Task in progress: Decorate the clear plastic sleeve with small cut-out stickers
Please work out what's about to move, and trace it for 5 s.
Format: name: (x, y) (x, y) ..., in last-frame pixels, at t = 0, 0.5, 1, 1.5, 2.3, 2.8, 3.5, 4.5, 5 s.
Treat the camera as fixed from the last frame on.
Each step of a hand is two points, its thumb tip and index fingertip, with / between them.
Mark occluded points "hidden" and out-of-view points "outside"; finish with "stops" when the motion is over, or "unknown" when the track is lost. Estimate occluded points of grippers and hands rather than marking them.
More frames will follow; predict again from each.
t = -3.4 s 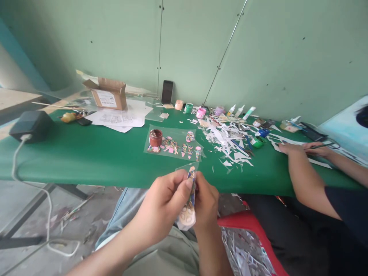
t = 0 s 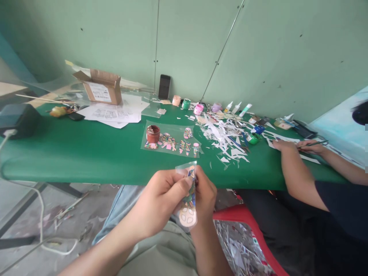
colorful figure cut-out on clear film: (189, 196) (190, 201) (195, 207) (192, 187) (197, 183) (200, 187) (193, 180) (193, 188) (195, 194)
pink craft knife: hidden hidden (217, 181) (216, 182) (206, 184) (217, 172) hidden hidden hidden
left hand: (195, 177)/(181, 201) (194, 182)/(182, 203) (201, 189)/(188, 206) (200, 177)/(196, 190) (202, 176)/(198, 194) (205, 180)/(200, 198) (197, 169)/(191, 184) (200, 171)/(195, 184) (201, 170)/(202, 188)
right hand: (187, 174)/(186, 189) (188, 174)/(183, 178) (201, 175)/(196, 180) (200, 169)/(203, 187) (200, 168)/(202, 190) (210, 163)/(216, 181) (197, 172)/(196, 192) (197, 170)/(195, 186) (197, 169)/(197, 186)

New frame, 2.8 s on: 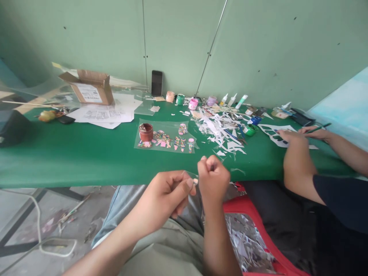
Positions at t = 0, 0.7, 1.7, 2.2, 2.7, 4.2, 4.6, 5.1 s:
colorful figure cut-out on clear film: (191, 184) (185, 177) (185, 185) (188, 191) (190, 193) (177, 192) (185, 186) (222, 176)
pink craft knife: (210, 167) hidden hidden hidden hidden hidden (202, 170) (246, 175)
left hand: (196, 177)/(192, 195) (187, 166)/(182, 182) (191, 168)/(186, 182) (192, 166)/(194, 184) (197, 169)/(198, 189) (184, 164)/(173, 180) (194, 160)/(183, 174) (235, 166)/(220, 167)
right hand: (203, 159)/(210, 177) (189, 169)/(189, 189) (189, 167)/(188, 183) (190, 166)/(190, 182) (192, 159)/(195, 175) (186, 174)/(183, 185) (210, 166)/(201, 170) (228, 166)/(225, 180)

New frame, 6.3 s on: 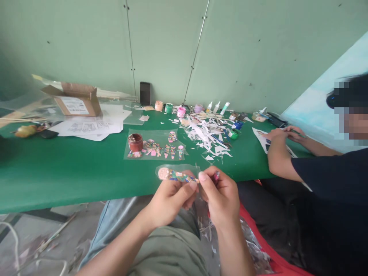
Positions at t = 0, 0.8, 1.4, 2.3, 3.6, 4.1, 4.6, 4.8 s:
colorful figure cut-out on clear film: (178, 176) (169, 177) (160, 178) (158, 179) (145, 171) (150, 173) (168, 197) (171, 206)
pink craft knife: (215, 177) (197, 181) (188, 179) (188, 184) hidden hidden hidden (191, 180)
left hand: (202, 180)/(193, 197) (189, 169)/(188, 184) (181, 170)/(181, 188) (179, 178)/(175, 198) (164, 172)/(160, 186) (166, 174)/(165, 190) (174, 212)/(171, 220) (171, 227)/(171, 227)
right hand: (199, 171)/(201, 187) (199, 182)/(187, 176) (190, 182)/(177, 177) (189, 187)/(176, 178) unknown

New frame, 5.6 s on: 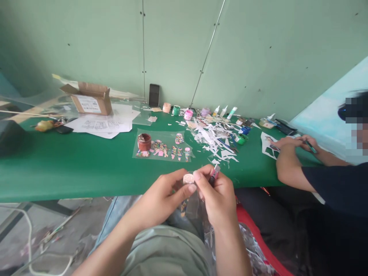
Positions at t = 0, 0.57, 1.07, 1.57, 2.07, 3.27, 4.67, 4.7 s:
colorful figure cut-out on clear film: (188, 189) (200, 179) (218, 186) (220, 189) (215, 183) (209, 181) (238, 184) (237, 184)
pink craft knife: (213, 176) (208, 183) (226, 187) (230, 193) (221, 190) hidden (245, 189) (244, 190)
left hand: (197, 184)/(190, 192) (210, 172)/(204, 189) (235, 183)/(223, 198) (231, 181)/(225, 200) (227, 176)/(218, 197) (221, 172)/(215, 194) (247, 177)/(238, 188) (246, 178)/(237, 189)
right hand: (195, 170)/(194, 184) (205, 177)/(198, 183) (223, 182)/(216, 188) (224, 188)/(218, 195) (221, 183)/(214, 193) (207, 182)/(206, 196) (235, 182)/(232, 191) (234, 182)/(230, 190)

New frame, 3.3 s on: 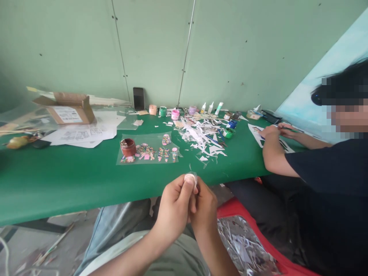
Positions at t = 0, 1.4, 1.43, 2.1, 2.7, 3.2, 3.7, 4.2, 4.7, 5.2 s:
colorful figure cut-out on clear film: (190, 182) (220, 181) (219, 181) (200, 176) (200, 179) (198, 183) (200, 188) (196, 187) (195, 183) (196, 183)
pink craft knife: hidden (228, 185) (227, 186) (207, 181) (208, 184) (206, 188) (208, 191) (204, 190) stops
left hand: (197, 173)/(195, 194) (225, 174)/(219, 185) (224, 175)/(218, 187) (205, 169)/(199, 191) (206, 172)/(199, 193) (206, 177)/(198, 197) (205, 181)/(196, 202) (202, 181)/(191, 201) (204, 177)/(195, 199) (203, 178)/(197, 201)
right hand: (190, 183)/(190, 197) (218, 180)/(216, 189) (217, 179)/(215, 188) (200, 175)/(198, 188) (198, 176)/(198, 191) (197, 181)/(198, 195) (197, 181)/(199, 198) stops

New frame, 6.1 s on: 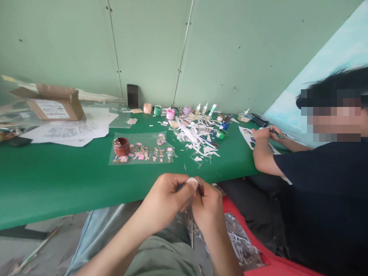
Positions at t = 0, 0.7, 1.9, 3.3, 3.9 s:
colorful figure cut-out on clear film: (192, 184) (192, 187) (191, 188) (181, 171) (181, 172)
left hand: (197, 179)/(188, 202) (202, 185)/(192, 204) (199, 185)/(187, 204) (197, 174)/(188, 170) (202, 178)/(188, 176)
right hand: (195, 186)/(194, 197) (193, 184)/(193, 200) (191, 185)/(187, 196) (198, 179)/(192, 171) (200, 178)/(194, 172)

